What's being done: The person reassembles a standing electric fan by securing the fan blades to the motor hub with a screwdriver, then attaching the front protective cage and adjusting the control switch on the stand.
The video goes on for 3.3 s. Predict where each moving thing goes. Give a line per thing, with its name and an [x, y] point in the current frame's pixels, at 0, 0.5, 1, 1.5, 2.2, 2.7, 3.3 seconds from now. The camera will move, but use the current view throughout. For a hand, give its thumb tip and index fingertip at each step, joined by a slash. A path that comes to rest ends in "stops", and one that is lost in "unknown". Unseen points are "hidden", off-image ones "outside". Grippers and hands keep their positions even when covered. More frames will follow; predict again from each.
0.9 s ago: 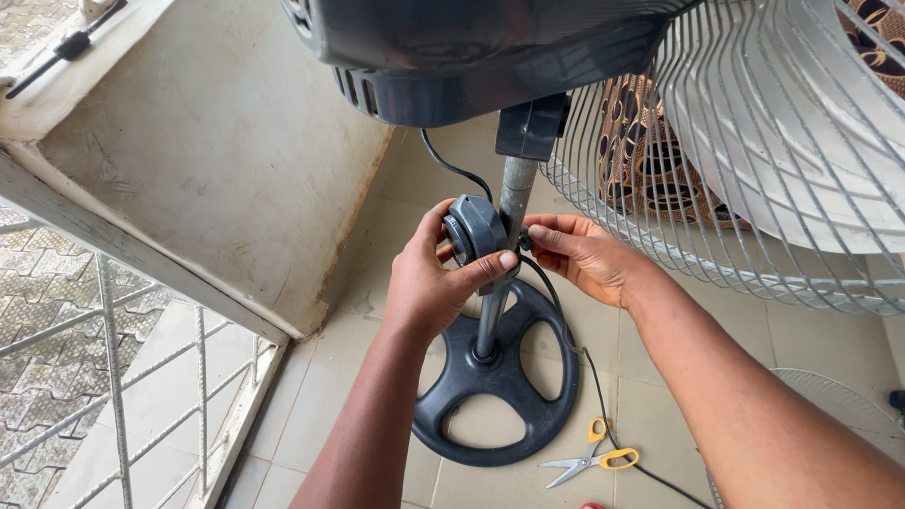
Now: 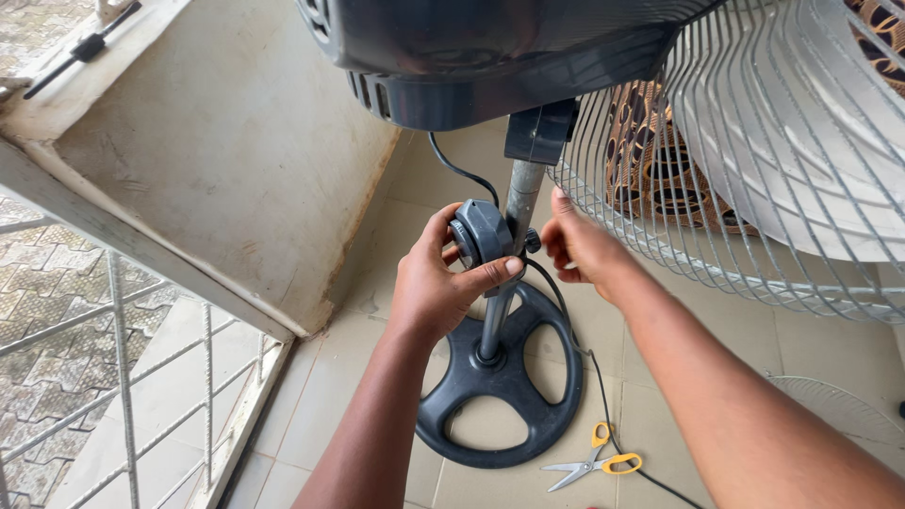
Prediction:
gray fan control switch box: [481, 238] [481, 238] [471, 238] [461, 250] [454, 245] [457, 241] [463, 234]
left hand: [520, 269]/[460, 205] [522, 278]/[464, 204] [506, 284]/[448, 210] [500, 294]/[451, 218] [492, 288]/[453, 216] [494, 284]/[447, 206] [501, 282]/[454, 203]
right hand: [556, 193]/[545, 242] [528, 209]/[540, 253] [535, 232]/[523, 224] [529, 231]/[532, 246] [523, 239]/[515, 222] [523, 245]/[511, 232] [523, 227]/[518, 251]

